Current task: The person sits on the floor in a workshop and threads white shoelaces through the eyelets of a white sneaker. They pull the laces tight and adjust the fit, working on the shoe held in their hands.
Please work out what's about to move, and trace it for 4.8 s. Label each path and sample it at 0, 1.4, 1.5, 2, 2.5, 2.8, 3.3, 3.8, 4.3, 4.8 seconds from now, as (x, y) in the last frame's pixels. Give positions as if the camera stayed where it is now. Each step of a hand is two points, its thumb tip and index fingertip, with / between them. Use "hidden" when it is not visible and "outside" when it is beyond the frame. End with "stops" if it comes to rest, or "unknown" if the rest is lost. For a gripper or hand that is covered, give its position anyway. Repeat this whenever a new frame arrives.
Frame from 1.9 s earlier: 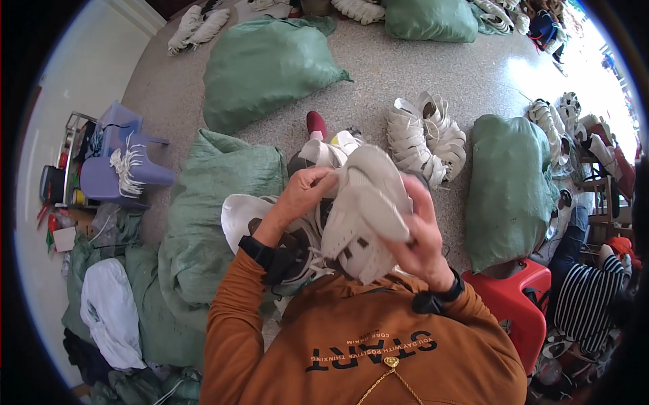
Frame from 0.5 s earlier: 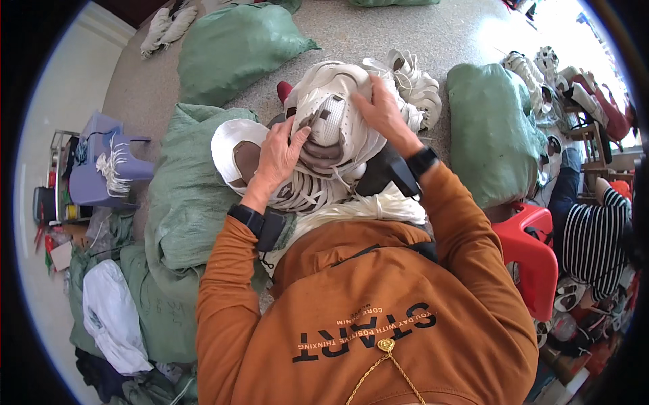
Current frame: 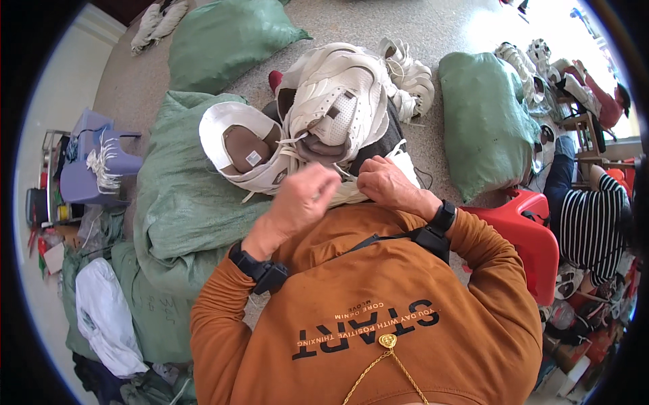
white sneaker upper: (337, 103) (337, 103) (337, 103) (315, 80) stops
white shoelace: hidden (363, 156) (351, 161) (342, 136) (353, 120) (350, 115) (344, 106) (346, 108) (340, 124) (334, 129)
left hand: (334, 193)/(334, 178) (252, 210)/(248, 213) (276, 195)/(272, 193) (324, 100)/(308, 84) (336, 101)/(332, 90) (340, 109)/(331, 90) (342, 111)/(333, 94) (344, 114)/(337, 97) (328, 113)/(338, 106) (324, 104)/(334, 101)
right hand: (366, 191)/(364, 188) (478, 101)/(475, 110) (428, 100)/(415, 104) (331, 70)/(338, 64) (354, 87)/(347, 85) (346, 88)/(344, 92) (345, 86)/(349, 87) (341, 83)/(346, 82) (334, 99)/(350, 101) (330, 104)/(339, 100)

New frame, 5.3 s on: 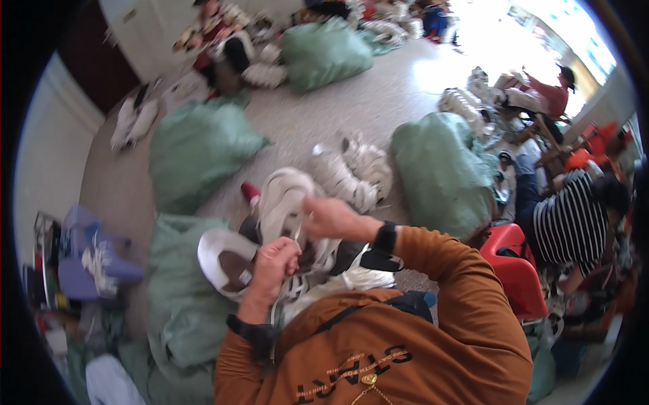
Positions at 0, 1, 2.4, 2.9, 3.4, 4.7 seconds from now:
white sneaker upper: (291, 211) (289, 209) (296, 211) (300, 210) (297, 217) (301, 223)
white shoelace: (298, 235) (327, 223) (312, 230) (307, 241) (314, 249) (317, 255)
left hand: (289, 241)/(294, 250) (311, 221)/(322, 218) (295, 238)/(293, 231) (294, 213)/(289, 194) (299, 230)/(305, 214) (298, 229)/(299, 219)
right hand: (307, 222)/(311, 210) (324, 261)/(318, 276) (317, 226)/(317, 229) (318, 218)/(320, 218) (312, 215)/(314, 216) (310, 228)/(313, 229)

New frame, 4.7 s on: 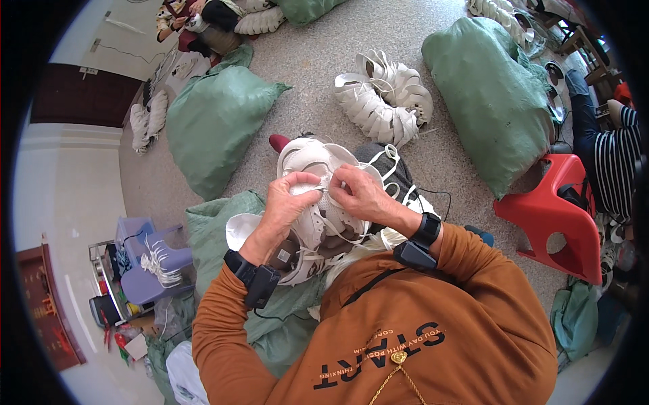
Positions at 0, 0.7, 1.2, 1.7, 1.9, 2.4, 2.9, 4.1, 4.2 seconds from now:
white shoelace: (347, 221) (354, 213) (304, 200) (250, 231) (324, 185) (340, 160) (346, 181) (343, 171) (343, 170)
left hand: (320, 195)/(319, 182) (311, 185)/(321, 176) (310, 197)/(307, 190) (226, 231)/(213, 222) (296, 202)/(294, 198) (290, 202)/(297, 201) (303, 187)/(308, 182) (320, 203)/(309, 176) (318, 202)/(309, 174)
right hand: (334, 192)/(338, 190) (324, 195)/(322, 188) (213, 169)/(220, 160) (321, 191)/(318, 182) (320, 165)/(311, 162) (407, 43)/(390, 62) (404, 164)/(401, 160) (341, 209)/(329, 199) (341, 209)/(328, 198)

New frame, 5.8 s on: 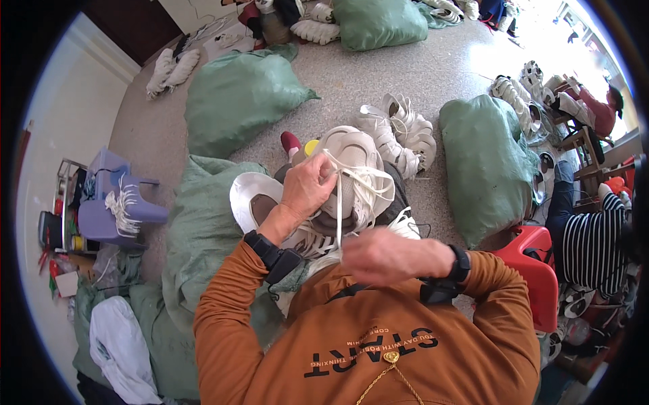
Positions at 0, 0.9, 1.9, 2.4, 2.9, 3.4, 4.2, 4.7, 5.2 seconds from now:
white sneaker upper: (350, 177) (335, 176) (335, 176) (335, 176) (346, 174) (347, 182) (337, 175) (336, 176) (333, 179)
white shoelace: (350, 184) (320, 205) (304, 198) (338, 174) (225, 205) (301, 143) (345, 189) (330, 221) (327, 249)
left hand: (332, 175)/(324, 169) (326, 200)/(321, 196) (287, 199)/(291, 181) (315, 193)/(296, 163) (358, 181)/(326, 152) (331, 221)/(318, 191) (349, 217)/(353, 221) (294, 245)/(305, 258) (294, 280)/(301, 297)
right hand: (353, 263)/(360, 260) (336, 176)/(327, 171) (307, 203)/(305, 200) (341, 134)/(333, 134) (47, 101)/(72, 114) outside/(219, 7) (404, 155)/(405, 149) (348, 134)/(361, 130) (344, 135)/(355, 130)

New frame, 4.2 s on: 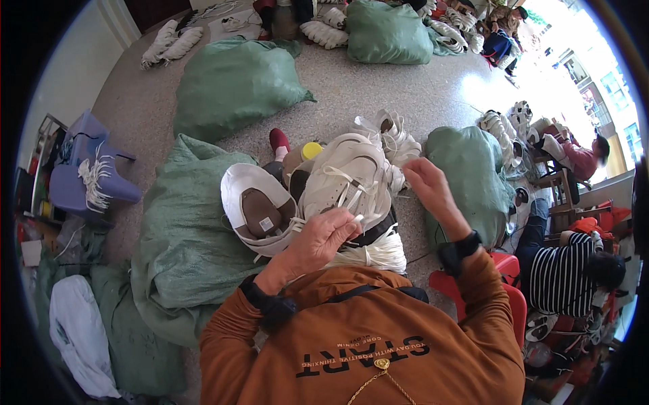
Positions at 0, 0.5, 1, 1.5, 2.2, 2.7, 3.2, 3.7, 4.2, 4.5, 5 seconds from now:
white shoelace: (353, 197) (328, 227) (321, 254) (331, 240) (350, 207) (353, 216) (355, 217) (355, 215) stops
left hand: (355, 226)/(355, 230) (289, 248)/(298, 262) (285, 284)/(290, 302) (307, 272)/(316, 284) (341, 237)/(342, 233) (346, 226)/(347, 222) (343, 231)/(344, 226) (343, 229)/(344, 224) (347, 220)/(347, 217) stops
right hand: (405, 173)/(406, 167) (354, 143)/(365, 142) (349, 143)/(360, 140) (377, 198)/(374, 189) (363, 196)/(358, 185) (358, 185)/(354, 181) (368, 196)/(365, 190) (362, 191)/(362, 188) (372, 187)/(365, 183) (370, 193)/(363, 186) (375, 184)/(373, 176)

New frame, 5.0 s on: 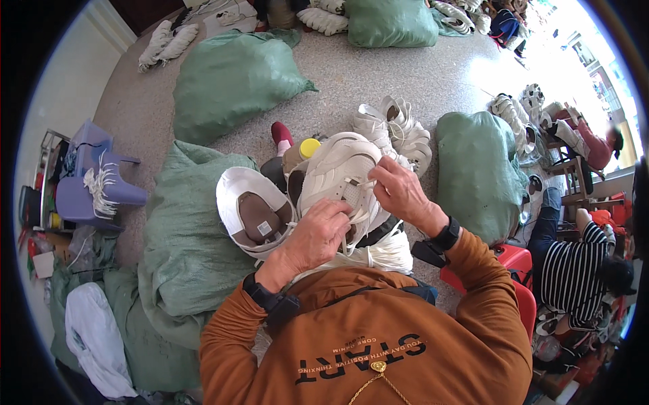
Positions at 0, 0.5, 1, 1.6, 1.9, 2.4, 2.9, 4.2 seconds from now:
white shoelace: (357, 215) (355, 214) (355, 212) (340, 220) (323, 255) (317, 270) (329, 269) (348, 217)
left hand: (347, 228)/(347, 223) (347, 228)/(347, 223) (344, 224)/(349, 213) (327, 225)/(338, 230) (299, 274)/(313, 287) (285, 299)/(293, 314) (282, 301)/(305, 304) (341, 208)/(341, 198)
right hand: (377, 184)/(375, 176) (372, 176)/(369, 170) (374, 202)/(378, 201) (362, 146)/(369, 137) (352, 143)/(361, 137) (346, 140)/(353, 132) (355, 242)/(376, 202) (358, 238)/(354, 234)

